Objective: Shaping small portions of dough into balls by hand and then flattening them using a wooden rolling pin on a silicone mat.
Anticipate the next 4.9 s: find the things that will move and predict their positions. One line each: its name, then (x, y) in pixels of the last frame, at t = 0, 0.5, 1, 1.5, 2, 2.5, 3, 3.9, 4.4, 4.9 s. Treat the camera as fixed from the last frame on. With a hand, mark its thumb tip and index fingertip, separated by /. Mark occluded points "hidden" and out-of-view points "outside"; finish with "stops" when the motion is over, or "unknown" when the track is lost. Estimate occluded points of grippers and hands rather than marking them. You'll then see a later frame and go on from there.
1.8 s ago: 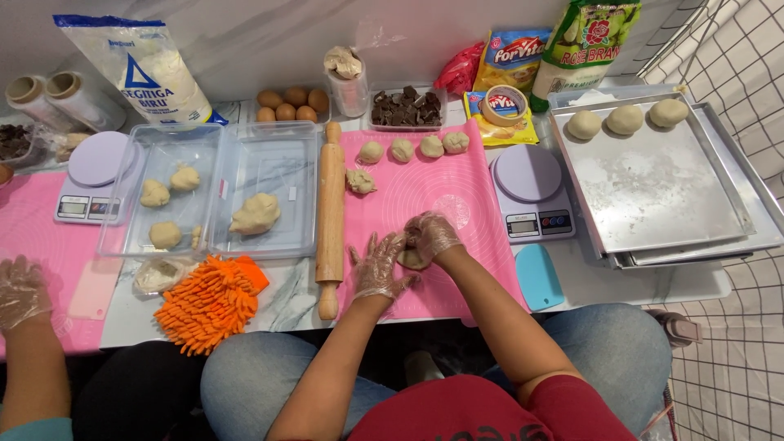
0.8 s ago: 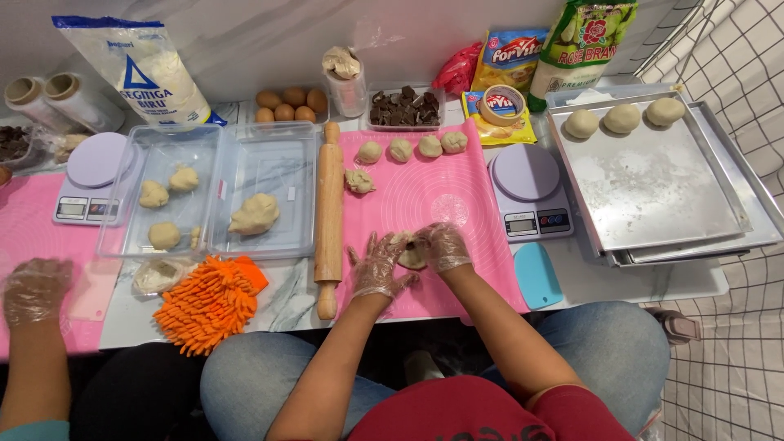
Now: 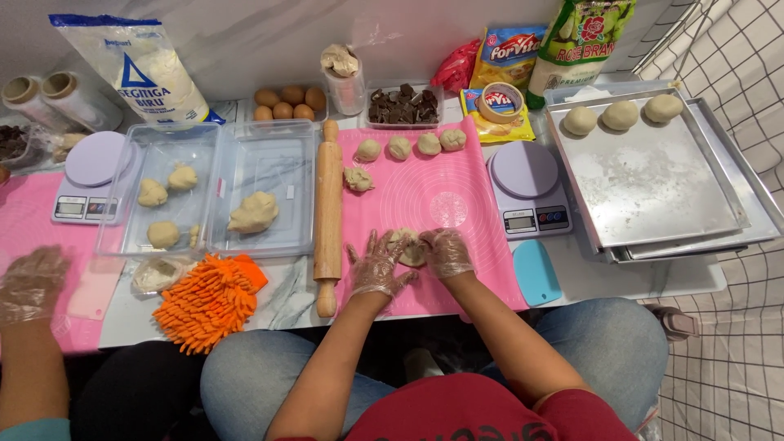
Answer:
left hand: (412, 276)/(409, 238) (410, 275)/(407, 235) (407, 277)/(406, 236) (408, 275)/(409, 238) (407, 275)/(406, 238) (405, 276)/(403, 235) (404, 277)/(404, 233) (406, 277)/(389, 227) (408, 272)/(390, 221) (423, 292)/(401, 227)
right hand: (418, 249)/(418, 242) (409, 258)/(413, 247) (405, 255)/(412, 254) (411, 263)/(420, 256) (407, 247)/(412, 242) (403, 249)/(407, 243) (394, 250)/(399, 250) (411, 245)/(410, 240) (395, 248)/(407, 235) (412, 250)/(408, 232)

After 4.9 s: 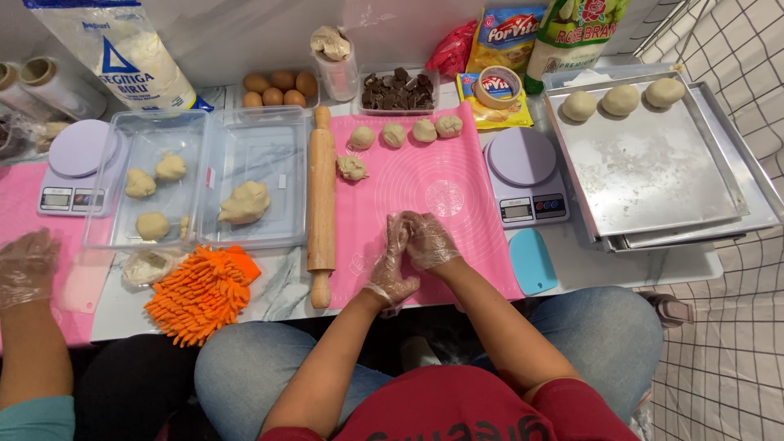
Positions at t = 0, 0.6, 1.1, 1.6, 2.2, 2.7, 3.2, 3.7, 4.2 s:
pale dough ball: (404, 230) (405, 220) (407, 226) (400, 232) (422, 262) (426, 269) (432, 278) hidden hidden
left hand: (416, 280)/(393, 214) (419, 264)/(395, 219) (401, 248)/(371, 213) (377, 233)/(356, 211) (415, 248)/(422, 229) (412, 255)/(444, 233) (414, 257)/(445, 232) (432, 264)/(414, 246) (419, 246)/(447, 242)
right hand: (406, 238)/(401, 219) (400, 238)/(397, 217) (413, 228)/(409, 220) (386, 242)/(391, 218) (409, 289)/(414, 249) (417, 285)/(412, 266) (444, 267)/(431, 234) (421, 279)/(417, 245) (422, 263)/(416, 244)

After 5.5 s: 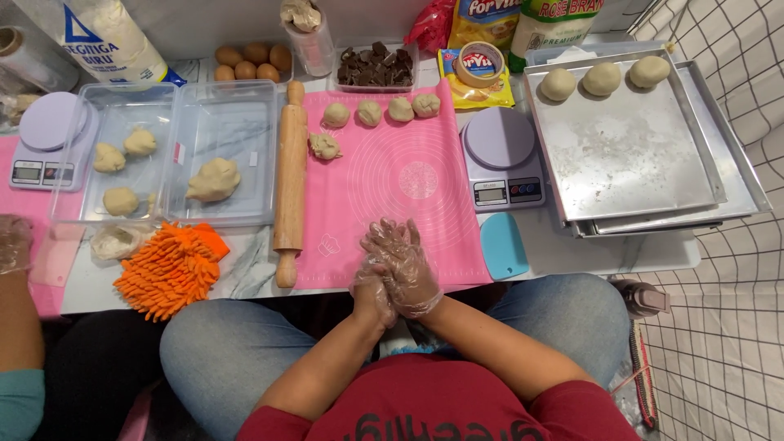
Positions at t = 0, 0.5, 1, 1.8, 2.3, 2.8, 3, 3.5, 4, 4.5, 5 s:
left hand: (373, 229)/(393, 217) (365, 238)/(383, 217) (365, 233)/(385, 213) (352, 219)/(382, 202) (369, 264)/(373, 240) (380, 250)/(380, 233) (379, 256)/(380, 244) (377, 227)/(406, 213) (397, 248)/(421, 233) (401, 223)/(424, 214) (391, 225)/(391, 200)
right hand: (375, 269)/(359, 241) (371, 263)/(363, 238) (389, 260)/(360, 235) (384, 278)/(384, 277) (418, 246)/(393, 213) (443, 254)/(411, 197) (390, 244)/(390, 206) (384, 225)/(388, 216) (387, 265)/(369, 237) (376, 264)/(355, 239) (392, 262)/(374, 226)

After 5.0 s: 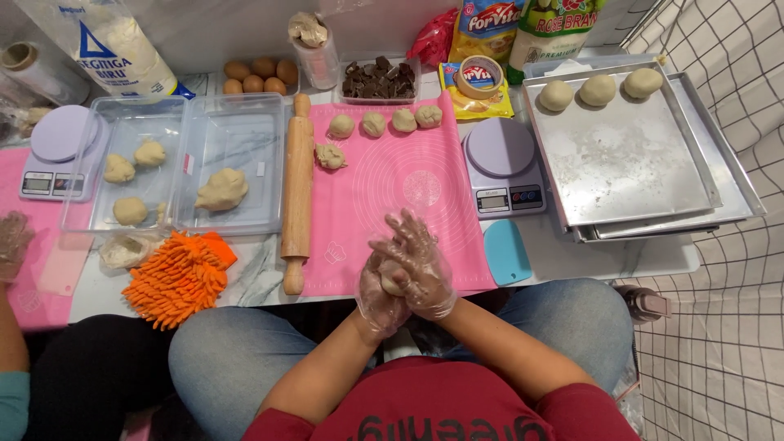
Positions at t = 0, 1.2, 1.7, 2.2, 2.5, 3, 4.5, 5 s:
left hand: (397, 237)/(397, 213) (376, 249)/(403, 219) (389, 240)/(374, 239) (378, 241)/(406, 228) (377, 242)/(397, 232) (375, 243)/(399, 224) (383, 251)/(378, 236) (386, 236)/(404, 229)
right hand: (400, 273)/(382, 238) (385, 292)/(378, 278) (379, 287)/(358, 255) (392, 276)/(363, 256) (396, 265)/(388, 236) (381, 265)/(368, 244) (364, 285)/(361, 259) (406, 249)/(389, 212)

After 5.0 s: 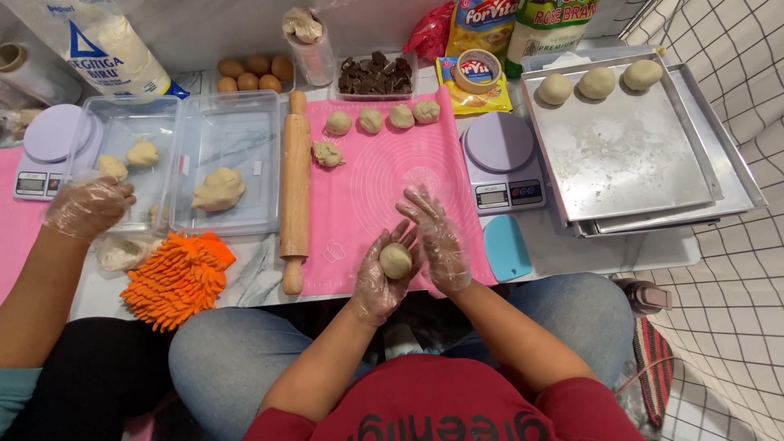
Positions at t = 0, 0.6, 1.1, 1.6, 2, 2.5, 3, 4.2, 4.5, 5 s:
left hand: (385, 231)/(403, 223) (367, 229)/(395, 213) (379, 232)/(385, 224) (378, 227)/(396, 216) (373, 236)/(399, 219) (366, 231)/(393, 215) (367, 243)/(394, 217) (392, 244)/(407, 235) (374, 227)/(398, 226) (370, 232)/(390, 229)
right hand: (405, 245)/(388, 207) (383, 257)/(369, 242) (379, 245)/(374, 235) (404, 242)/(394, 209) (368, 274)/(364, 259) (404, 239)/(396, 216) (423, 260)/(419, 223) (385, 271)/(365, 245) (371, 266)/(362, 249) (390, 261)/(369, 224)

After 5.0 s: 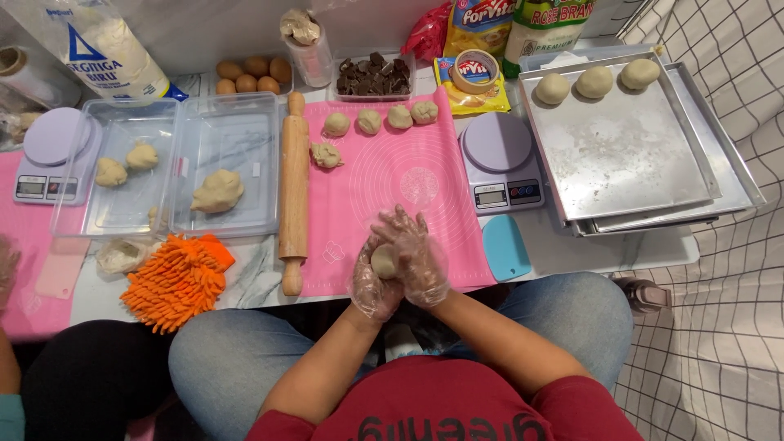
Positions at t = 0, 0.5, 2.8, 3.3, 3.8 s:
left hand: (370, 231)/(391, 228) (359, 232)/(399, 215) (376, 229)/(383, 236) (377, 257)/(366, 232) (379, 249)/(366, 245)
right hand: (391, 260)/(370, 223) (370, 269)/(371, 259) (381, 267)/(368, 230) (378, 259)/(357, 245) (364, 265)/(361, 242)

